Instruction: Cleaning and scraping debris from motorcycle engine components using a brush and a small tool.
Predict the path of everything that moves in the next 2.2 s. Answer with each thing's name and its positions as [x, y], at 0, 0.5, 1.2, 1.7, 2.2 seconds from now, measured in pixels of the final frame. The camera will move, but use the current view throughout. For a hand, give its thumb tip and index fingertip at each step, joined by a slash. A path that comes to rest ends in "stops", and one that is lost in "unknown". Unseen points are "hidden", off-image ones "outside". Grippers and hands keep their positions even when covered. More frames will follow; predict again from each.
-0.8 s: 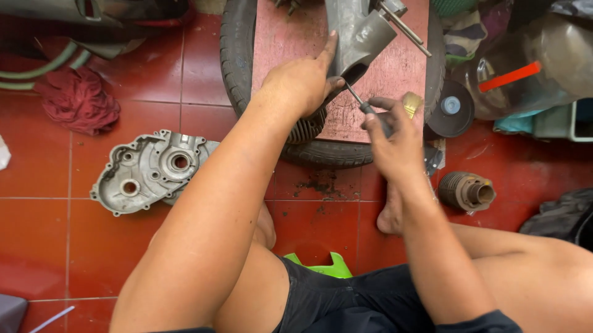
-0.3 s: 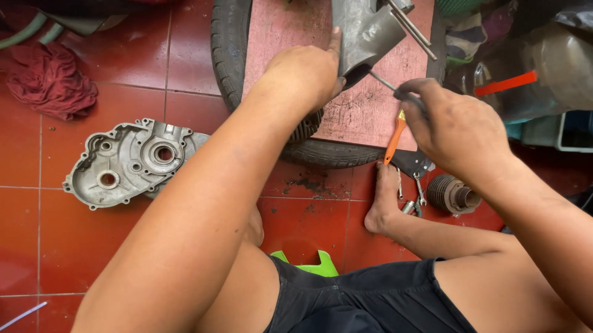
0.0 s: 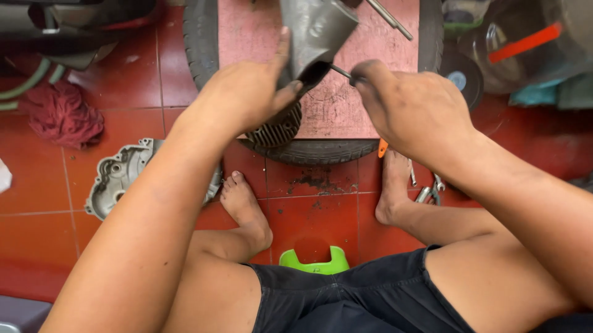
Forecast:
grey metal engine casing with long studs: [315, 32] [311, 54] [309, 60] [317, 11] outside
screwdriver with dark grey handle: [352, 79] [347, 68] [346, 94] [376, 67] [418, 16]
left hand: [300, 87]/[286, 26] [297, 91]/[289, 31] [323, 80]/[295, 44] [324, 21]/outside outside
right hand: [362, 88]/[364, 74] [385, 86]/[366, 74] [344, 111]/[348, 103] [377, 90]/[383, 78] [423, 43]/[434, 20]

